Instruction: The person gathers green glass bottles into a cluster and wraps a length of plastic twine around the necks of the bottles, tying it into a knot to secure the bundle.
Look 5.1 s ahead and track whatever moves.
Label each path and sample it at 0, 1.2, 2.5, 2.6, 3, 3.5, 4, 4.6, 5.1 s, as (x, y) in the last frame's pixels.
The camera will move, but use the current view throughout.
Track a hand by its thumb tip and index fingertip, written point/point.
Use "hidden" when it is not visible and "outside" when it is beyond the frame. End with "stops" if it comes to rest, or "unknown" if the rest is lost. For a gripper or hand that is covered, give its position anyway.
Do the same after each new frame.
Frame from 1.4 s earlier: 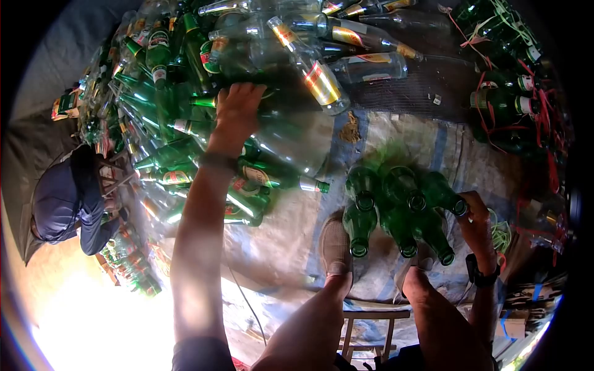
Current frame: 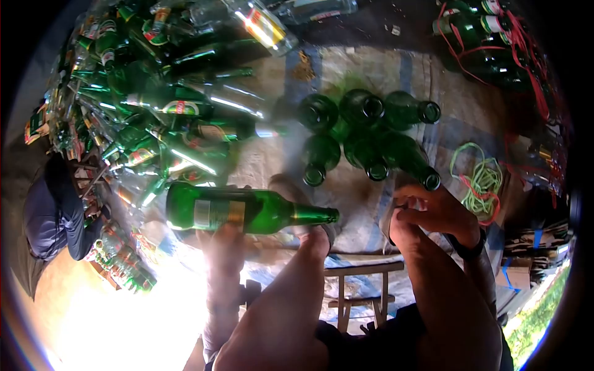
green glass bottle: (239, 210) (338, 223) (365, 191) (364, 190) (366, 198) stops
green glass bottle: (209, 55) (209, 55) (209, 55) (209, 55) (209, 55) (209, 55) (199, 60) (184, 51) (183, 53)
left hand: (227, 204)/(221, 187) (312, 183)/(334, 189) (345, 192)/(343, 175) (338, 195)/(340, 181) (257, 152)/(266, 139) (228, 59)/(228, 41) (242, 51)/(249, 38) (214, 42)/(212, 29) (199, 43)/(192, 31)
right hand: (401, 216)/(400, 193) (344, 247)/(335, 233) (368, 226)/(372, 194) (370, 223)/(372, 192) (385, 215)/(380, 187) (411, 206)/(411, 197) (408, 191)/(409, 185) (409, 194)/(412, 190) (414, 203)/(406, 190)

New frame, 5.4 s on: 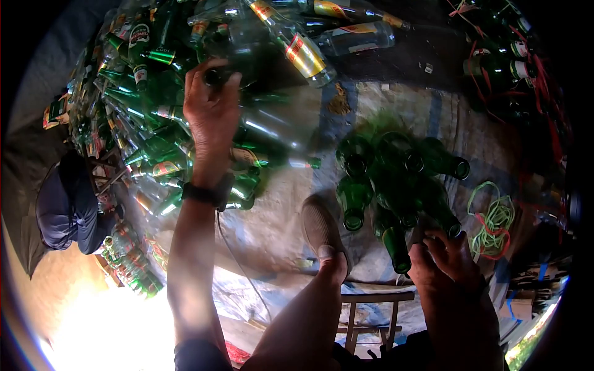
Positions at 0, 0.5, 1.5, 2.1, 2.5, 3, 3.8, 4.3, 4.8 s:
green glass bottle: (223, 82) (224, 159) (384, 278) (408, 259) (413, 253) (423, 242) stops
green glass bottle: (249, 99) (249, 99) (249, 99) (249, 99) (249, 99) (249, 99) (249, 99) (249, 99) (236, 100)
left hand: (234, 73)/(225, 59) (202, 180)/(183, 161) (373, 311)/(389, 298) (396, 295)/(408, 290) (378, 290)/(391, 279) (367, 271)/(370, 255) (303, 189)/(304, 183) (275, 101)/(274, 82) (279, 103)/(279, 91)
right hand: (433, 243)/(429, 233) (428, 244)/(431, 234) (392, 295)/(385, 279) (407, 281)/(400, 262) (414, 272)/(410, 248) (426, 250)/(428, 226) (422, 247)/(431, 219) (430, 241)/(433, 224) (418, 244)/(419, 229)

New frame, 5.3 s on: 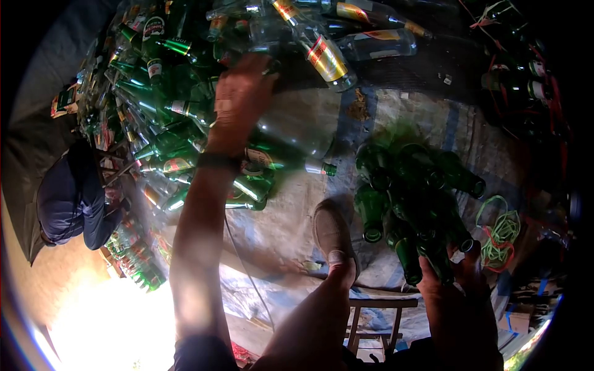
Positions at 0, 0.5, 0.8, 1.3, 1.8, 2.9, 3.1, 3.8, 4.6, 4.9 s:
green glass bottle: (243, 79) (229, 76) (225, 70) (243, 169) (335, 242) (371, 245) stops
green glass bottle: (233, 173) (233, 173) (233, 173) (233, 173) (233, 173) (233, 173) (233, 173) (233, 173) (236, 176) (240, 187)
left hand: (275, 72)/(272, 55) (228, 60)/(215, 51) (221, 59)/(206, 51) (191, 203)/(179, 176) (327, 268)/(306, 245) (372, 263)/(372, 254) (367, 266)/(371, 251) (273, 201)/(261, 189) (215, 140)/(204, 146) (201, 154)/(207, 163)
right hand: (439, 251)/(447, 232) (427, 258)/(437, 237) (408, 261)/(417, 241) (430, 257)/(439, 235) (436, 256)/(444, 235) (432, 245)/(439, 225) (426, 243)/(433, 224) stops

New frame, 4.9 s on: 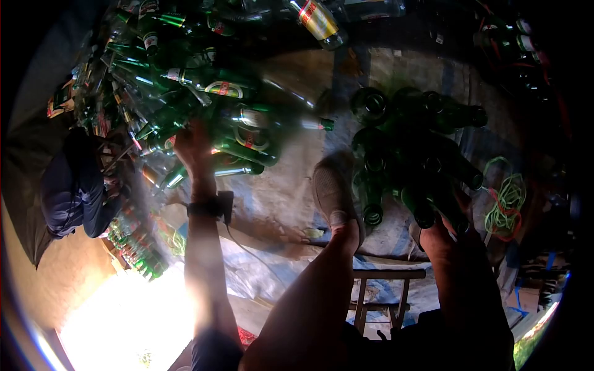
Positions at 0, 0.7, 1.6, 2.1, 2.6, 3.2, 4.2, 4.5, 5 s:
green glass bottle: (237, 149) (265, 185) (261, 210) (278, 186) (288, 170) stops
left hand: (196, 116)/(202, 127) (257, 193)/(243, 185) (258, 220)/(243, 209) (270, 197)/(255, 189) (275, 179)/(261, 172) (272, 201)/(269, 198) outside outside outside
right hand: (434, 197)/(438, 180) (457, 265)/(464, 242) (446, 301)/(465, 271) (447, 294)/(458, 269) (451, 296)/(458, 277) (448, 291)/(450, 281) (489, 231)/(496, 217) (487, 216)/(493, 203) (489, 217)/(494, 205)

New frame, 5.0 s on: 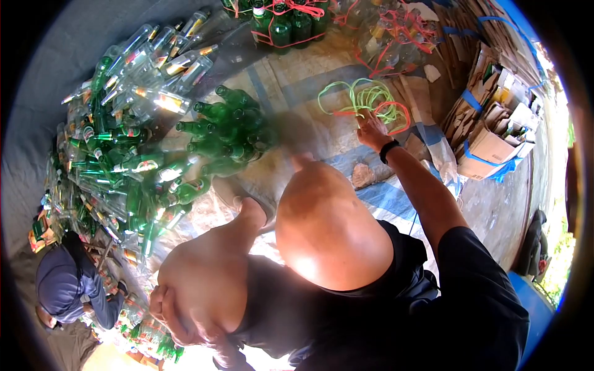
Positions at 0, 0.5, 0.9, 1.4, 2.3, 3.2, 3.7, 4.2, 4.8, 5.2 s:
red plastic twine: (388, 109) (385, 109) (388, 114) (423, 143) (359, 295) (342, 296) (344, 295) (357, 292) (343, 314) (327, 329)
left hand: (192, 305)/(168, 285) (189, 308)/(167, 286) (192, 310)/(170, 288) (192, 308)/(168, 293) (347, 336)/(359, 342) (274, 329)/(272, 321) (284, 319)/(280, 314) (313, 319)/(311, 316) (298, 345)/(295, 342) (269, 357)/(264, 351)
right hand: (359, 126)/(357, 116) (358, 123)/(356, 114) (383, 124)/(383, 117) (443, 124)/(438, 118) (362, 331)/(364, 341) (417, 296)/(420, 288) (420, 296)/(423, 290) (417, 297)/(421, 291) (407, 303)/(410, 300) (399, 310)/(402, 304)

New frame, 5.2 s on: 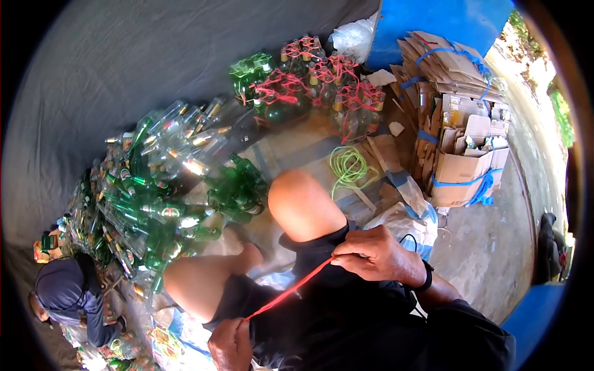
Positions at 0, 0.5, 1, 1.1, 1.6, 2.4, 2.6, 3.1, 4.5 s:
red plastic twine: (290, 289) (281, 291) (290, 284) (292, 283) (317, 246) (363, 188) (356, 188) (347, 178) (286, 276)
left hand: (243, 325)/(241, 319) (220, 327)/(221, 323) (229, 329)/(228, 323) (229, 331)/(232, 324) (222, 335)/(227, 335) (131, 346)/(144, 356) (140, 361)/(144, 362) outside (294, 290)/(269, 247)
right hand: (339, 260)/(339, 253) (337, 257)/(338, 250) (347, 246)/(347, 239) (349, 245)/(350, 238) (366, 221)/(370, 218) (414, 171)/(409, 171) (412, 168)/(407, 165) (400, 164)/(397, 154) (311, 265)/(312, 259)

